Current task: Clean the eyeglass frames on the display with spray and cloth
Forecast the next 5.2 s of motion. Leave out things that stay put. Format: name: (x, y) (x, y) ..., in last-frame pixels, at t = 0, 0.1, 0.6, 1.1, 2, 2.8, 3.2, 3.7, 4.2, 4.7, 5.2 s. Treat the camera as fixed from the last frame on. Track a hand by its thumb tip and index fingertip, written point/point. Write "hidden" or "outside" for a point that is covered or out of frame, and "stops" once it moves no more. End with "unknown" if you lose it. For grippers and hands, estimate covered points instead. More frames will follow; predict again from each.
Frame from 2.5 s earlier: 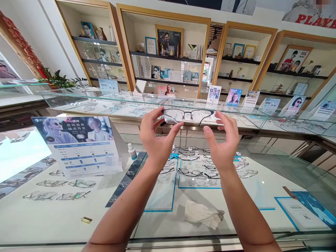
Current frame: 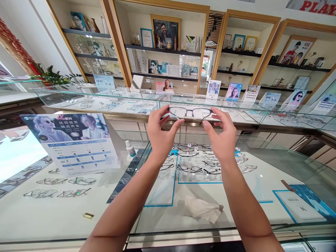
thin black-framed eyeglasses: (190, 113) (190, 113) (188, 113) (187, 111) (187, 111) (179, 115) (181, 146) (180, 148) (179, 150) (180, 151) (186, 160)
left hand: (183, 120)/(170, 107) (183, 120)/(170, 106) (181, 121)/(168, 107) (179, 120)/(166, 104) (180, 118)/(166, 104) (174, 121)/(156, 107) (176, 153)/(162, 141) (177, 156)/(166, 143) (176, 156)/(169, 141) (177, 157)/(172, 142) (184, 164)/(183, 150)
right hand: (206, 122)/(209, 108) (206, 122)/(209, 107) (204, 123)/(208, 106) (204, 124)/(206, 106) (201, 124)/(207, 106) (201, 129)/(207, 110) (199, 155)/(200, 143) (196, 159)/(194, 148) (194, 162)/(189, 152) (193, 163)/(187, 154) (189, 166)/(188, 167)

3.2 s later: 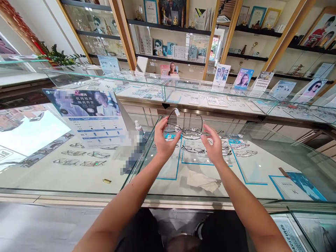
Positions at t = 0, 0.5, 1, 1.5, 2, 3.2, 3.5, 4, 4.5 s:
thin black-framed eyeglasses: (186, 127) (185, 128) (184, 130) (184, 132) (189, 140) (193, 136) (190, 136) (190, 141) (195, 137)
left hand: (180, 132)/(168, 120) (181, 135)/(172, 123) (181, 136)/(174, 122) (181, 137)/(177, 123) (187, 144)/(188, 131) (190, 143)/(191, 144) (190, 141)/(188, 143) (187, 139)/(186, 141) (192, 139)/(191, 140)
right hand: (202, 136)/(203, 126) (198, 140)/(198, 129) (197, 142)/(192, 132) (196, 142)/(191, 135) (192, 145)/(191, 146) (194, 142)/(192, 142) (193, 143)/(189, 140) (214, 128)/(221, 142) (222, 125)/(222, 138)

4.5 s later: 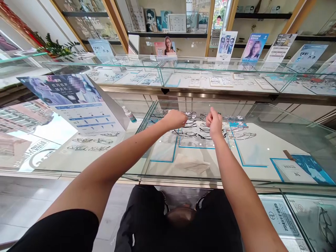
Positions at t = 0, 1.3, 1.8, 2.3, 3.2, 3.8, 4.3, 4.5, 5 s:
thin black-framed eyeglasses: (187, 122) (188, 117) (188, 116) (181, 118) (183, 124) (184, 124) (184, 122) (181, 121) (172, 118)
left hand: (182, 123)/(182, 124) (184, 120)/(184, 119) (183, 117)/(183, 118) (180, 117)/(179, 120) (181, 124)/(180, 128) (182, 125)/(181, 126) (178, 121)/(178, 123) (174, 117)/(173, 120) (169, 114)/(168, 116)
right hand: (211, 105)/(213, 121) (213, 106)/(207, 125) (214, 104)/(208, 124) (193, 113)/(199, 130) (183, 127)/(188, 124) (184, 127)/(188, 124) (188, 125)/(190, 123) (190, 123)/(193, 121) (192, 121)/(195, 120)

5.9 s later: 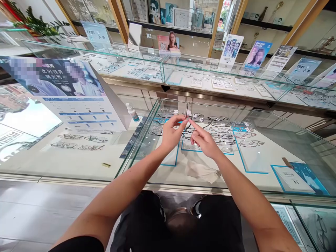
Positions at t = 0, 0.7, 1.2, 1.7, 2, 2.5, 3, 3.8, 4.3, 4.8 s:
thin black-framed eyeglasses: (187, 119) (192, 119) (194, 119) (196, 124) (204, 121) (206, 123) (208, 123) (203, 124) (196, 128) (205, 120)
small white spray bottle: (133, 113) (133, 113) (133, 113) (133, 113) (133, 113) (133, 113) (132, 110) (174, 123) (183, 127) (188, 132)
left hand: (188, 121)/(186, 121) (189, 124)/(190, 123) (192, 125)/(191, 126) (196, 130)/(195, 130) (180, 116)/(180, 112) (140, 111)/(126, 106) (138, 112)/(135, 109) (170, 108)/(178, 130) (186, 121)/(186, 132) (194, 127)/(188, 139)
right hand: (192, 135)/(186, 121) (205, 124)/(210, 108) (197, 130)/(196, 121) (192, 133)/(190, 131) (198, 129)/(194, 127) (206, 124)/(201, 125) (207, 124)/(200, 125) (201, 125)/(197, 131) (193, 132)/(189, 140) (203, 124)/(198, 129)

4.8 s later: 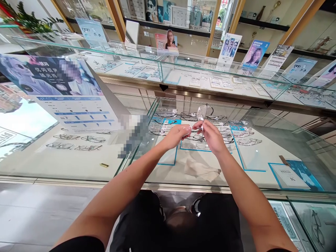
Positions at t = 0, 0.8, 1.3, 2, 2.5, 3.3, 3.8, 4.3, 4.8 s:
thin black-framed eyeglasses: (203, 119) (204, 118) (204, 119) (204, 119) (211, 116) (211, 116) (211, 115) (205, 119) (201, 121)
small white spray bottle: (186, 132) (158, 108) (134, 108) (132, 110) (135, 112) stops
beige cleaning cloth: (202, 169) (202, 169) (202, 169) (202, 169) (202, 169) (201, 160) (194, 137) (191, 140) (185, 136)
left hand: (192, 126)/(186, 138) (163, 106)/(164, 111) (141, 110)/(138, 110) (140, 111)/(127, 102) (186, 125)/(185, 124) (196, 150)/(189, 149) (186, 132)/(180, 133) (191, 124)/(186, 128) (187, 122)/(182, 124)
right hand: (202, 123)/(197, 129) (204, 123)/(199, 128) (204, 123)/(199, 128) (204, 123)/(200, 128) (209, 118)/(204, 123) (209, 117)/(203, 122) (210, 118)/(204, 122) (208, 123)/(202, 128) (203, 125)/(197, 131)

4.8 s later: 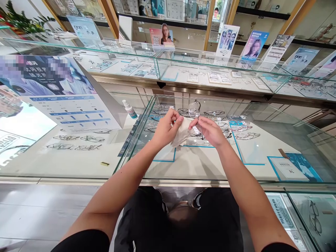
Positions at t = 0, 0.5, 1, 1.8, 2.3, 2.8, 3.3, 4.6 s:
thin black-framed eyeglasses: (196, 116) (196, 115) (200, 113) (206, 110) (204, 111) (194, 119) (188, 126) (191, 123)
beige cleaning cloth: (181, 132) (184, 131) (187, 130) (187, 126) (183, 125) (183, 118) (182, 118) (185, 118)
left hand: (182, 118)/(178, 121) (188, 130)/(180, 132) (184, 126)/(173, 128) (181, 121)/(185, 118) (179, 115)/(179, 115) (179, 112)/(177, 116) (184, 118)/(178, 115) (186, 118)/(182, 121)
right hand: (198, 120)/(192, 127) (200, 120)/(195, 126) (204, 117)/(199, 123) (208, 113)/(203, 119) (206, 115)/(202, 121) (192, 123)/(187, 130) (186, 128)/(182, 136) (189, 125)/(185, 134)

